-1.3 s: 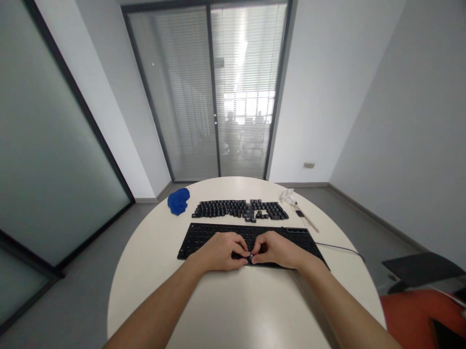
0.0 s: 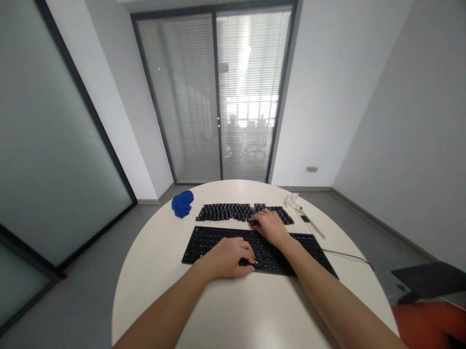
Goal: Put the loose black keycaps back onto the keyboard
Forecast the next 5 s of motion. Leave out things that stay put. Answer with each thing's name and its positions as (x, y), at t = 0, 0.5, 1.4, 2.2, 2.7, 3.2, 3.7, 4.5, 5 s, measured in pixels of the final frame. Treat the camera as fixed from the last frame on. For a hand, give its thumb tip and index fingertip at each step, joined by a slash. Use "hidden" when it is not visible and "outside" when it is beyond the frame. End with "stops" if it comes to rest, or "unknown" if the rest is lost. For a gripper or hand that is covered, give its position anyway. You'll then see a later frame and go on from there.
black keycap: (252, 223) (255, 225) (266, 261) (265, 262) (267, 265) (264, 268) stops
black keycap: (260, 225) (260, 225) (260, 225) (260, 225) (260, 225) (260, 225) (258, 225) (273, 253) (272, 262)
left hand: (252, 268)/(254, 267) (253, 270)/(254, 267) (254, 269)/(254, 265) (256, 269)/(263, 262) (256, 272)/(265, 268) (261, 270)/(264, 268) (258, 271)/(264, 268) (259, 270)/(263, 264) (257, 270)/(261, 264)
right hand: (256, 226)/(251, 222) (258, 226)/(254, 226) (272, 264)/(268, 264) (270, 267)/(270, 264) (271, 264)/(269, 263) (267, 241)/(264, 243) (258, 231)/(256, 231) (275, 259)/(271, 252) (277, 271)/(273, 265)

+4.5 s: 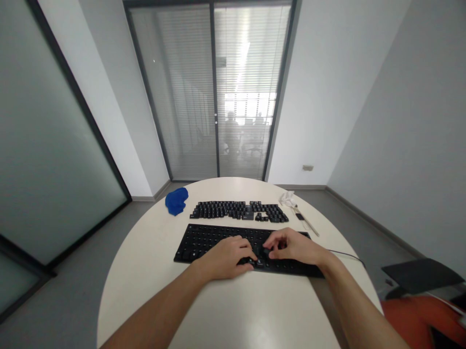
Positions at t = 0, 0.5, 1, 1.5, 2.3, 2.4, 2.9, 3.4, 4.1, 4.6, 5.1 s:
black keyboard: (248, 248) (246, 248) (237, 247) (235, 245) (233, 246) (233, 246) (227, 246) stops
black keycap: (267, 251) (265, 261) (253, 261) (254, 261) (253, 262) (252, 262) (247, 263) (247, 263) (247, 263) (247, 263) hidden
black keycap: hidden hidden (259, 219) (259, 219) (259, 219) (259, 219) (259, 219) (257, 215) (259, 237) (255, 259) (254, 260)
left hand: (252, 268)/(257, 262) (251, 268)/(254, 262) (247, 262)/(242, 258) (251, 260)/(247, 251) (251, 260)/(247, 250) (250, 260)/(246, 250) (244, 259)/(243, 249) (243, 258)/(244, 250) (244, 258)/(244, 250) stops
right hand: (269, 257)/(265, 250) (271, 269)/(266, 263) (259, 269)/(255, 263) (257, 268)/(253, 259) (255, 267)/(252, 262) (254, 267)/(251, 262) (260, 229)/(258, 230) (260, 217)/(258, 213) (260, 240)/(257, 236) (256, 264)/(255, 258) (257, 265)/(255, 260)

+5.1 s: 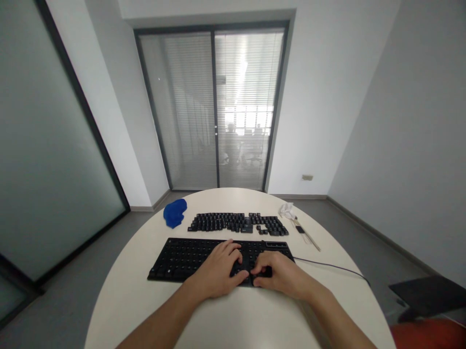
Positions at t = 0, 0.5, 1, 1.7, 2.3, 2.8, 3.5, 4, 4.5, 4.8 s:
black keycap: (261, 232) (261, 232) (261, 232) (261, 232) (261, 232) (260, 241) (261, 274) (260, 275) stops
left hand: (245, 274)/(242, 267) (249, 274)/(243, 265) (251, 275)/(242, 266) (251, 277)/(242, 267) (251, 278)/(242, 266) (251, 275)/(243, 266) (251, 275)/(243, 267) (250, 275)/(243, 266) (251, 273)/(243, 265) (257, 273)/(247, 249)
right hand: (255, 283)/(253, 278) (254, 285)/(254, 276) (254, 284)/(256, 278) (257, 267)/(258, 270) (265, 235)/(261, 231) (262, 245)/(260, 243) (263, 278)/(260, 274) (263, 282)/(258, 277) (262, 283)/(261, 277) (262, 286)/(261, 278)

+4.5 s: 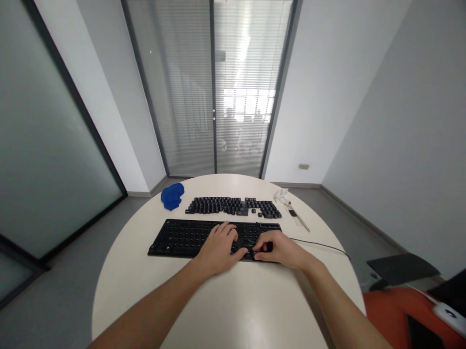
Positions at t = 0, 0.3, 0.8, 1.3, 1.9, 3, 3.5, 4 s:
black keycap: (260, 214) (260, 214) (260, 214) (260, 214) (260, 214) (265, 234) (262, 250) (261, 253)
left hand: (245, 250)/(238, 243) (250, 250)/(242, 229) (253, 252)/(240, 228) (254, 253)/(239, 227) (253, 252)/(238, 226) (253, 252)/(245, 227) (252, 254)/(249, 233) (252, 254)/(250, 233)
right hand: (254, 258)/(254, 253) (255, 260)/(254, 253) (255, 259)/(256, 255) (254, 259)/(255, 256) (258, 231)/(258, 235) (268, 234)/(264, 229) (264, 254)/(259, 250) (263, 257)/(260, 253)

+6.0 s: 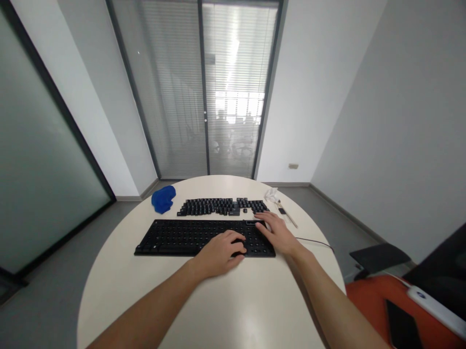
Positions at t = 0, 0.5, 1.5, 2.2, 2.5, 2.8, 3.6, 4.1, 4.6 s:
black keycap: (258, 215) (259, 216) (260, 226) (251, 242) (253, 248) (253, 249) (255, 251) (254, 253) (255, 256)
left hand: (242, 257)/(246, 255) (239, 262)/(243, 254) (240, 260)/(244, 252) (241, 257)/(246, 243) (242, 257)/(251, 246) (242, 256)/(251, 248) (241, 256)/(253, 251) (242, 257)/(253, 253) (246, 268)/(254, 254)
right hand: (257, 225)/(253, 218) (266, 221)/(258, 213) (261, 226)/(258, 223) (254, 246)/(250, 241) (255, 250)/(254, 250) (254, 252)/(256, 252) (255, 256)/(260, 254) (255, 250)/(253, 242) (257, 253)/(251, 226)

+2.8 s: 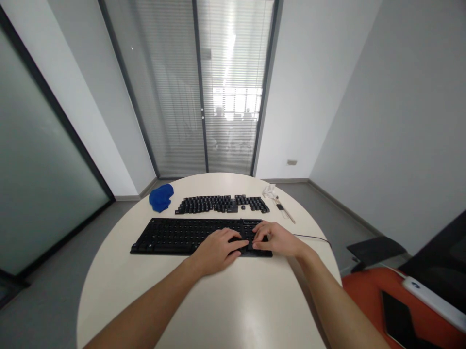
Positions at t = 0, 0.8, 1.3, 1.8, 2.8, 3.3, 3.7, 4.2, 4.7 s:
black keycap: (263, 211) (263, 211) (263, 211) (263, 211) (263, 211) (265, 216) (257, 237) (256, 241) (255, 243)
left hand: (240, 253)/(249, 244) (240, 253)/(251, 247) (240, 254)/(252, 249) (244, 264)/(252, 251) (244, 263)/(251, 250) (242, 257)/(252, 248) (236, 251)/(246, 241) stops
right hand: (253, 248)/(254, 248) (253, 252)/(258, 250) (253, 246)/(251, 239) (255, 249)/(249, 222) (267, 218)/(262, 209) (266, 219)/(264, 215) (258, 240)/(255, 235) (257, 246)/(255, 242) (257, 247)/(252, 243)

